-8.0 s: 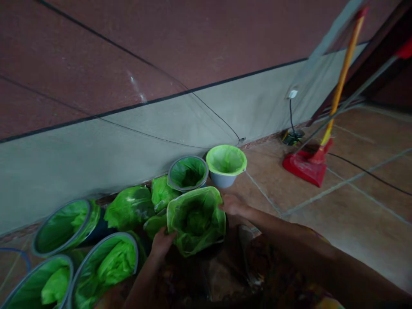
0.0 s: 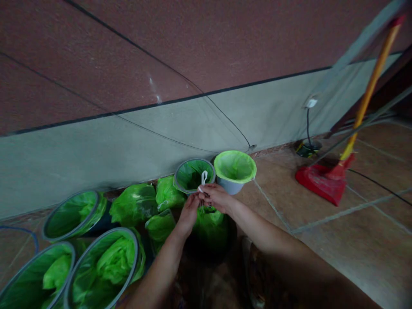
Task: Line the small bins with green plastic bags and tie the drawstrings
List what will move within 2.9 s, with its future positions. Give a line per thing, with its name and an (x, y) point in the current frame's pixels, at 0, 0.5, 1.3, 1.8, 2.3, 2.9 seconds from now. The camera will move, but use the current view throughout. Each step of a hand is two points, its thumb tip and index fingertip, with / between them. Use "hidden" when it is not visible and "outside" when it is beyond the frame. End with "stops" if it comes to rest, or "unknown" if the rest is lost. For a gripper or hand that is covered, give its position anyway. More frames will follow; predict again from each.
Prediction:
left hand: (200, 197)/(204, 197) (199, 201)/(201, 206) (200, 204)/(202, 208) (202, 210)/(208, 206) (199, 208)/(204, 205) (197, 206)/(201, 207)
right hand: (195, 188)/(199, 194) (205, 178)/(204, 180) (205, 207)/(203, 211) (205, 206)/(200, 209) (204, 208)/(198, 210) (202, 196)/(202, 202)

